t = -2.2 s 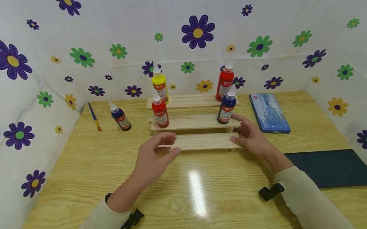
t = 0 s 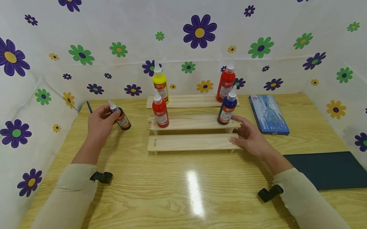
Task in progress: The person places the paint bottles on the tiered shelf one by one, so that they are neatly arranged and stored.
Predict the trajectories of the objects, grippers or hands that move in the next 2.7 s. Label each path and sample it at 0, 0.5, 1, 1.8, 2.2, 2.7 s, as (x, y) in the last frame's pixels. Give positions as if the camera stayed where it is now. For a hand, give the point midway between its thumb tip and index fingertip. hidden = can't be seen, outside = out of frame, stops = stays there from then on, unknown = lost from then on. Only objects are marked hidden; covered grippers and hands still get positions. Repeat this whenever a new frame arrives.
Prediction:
dark blue paint bottle: (120, 117) (120, 119) (123, 126) (137, 132) (152, 133) (160, 134)
left hand: (120, 108) (119, 110) (122, 117) (135, 124) (150, 125) (160, 126)

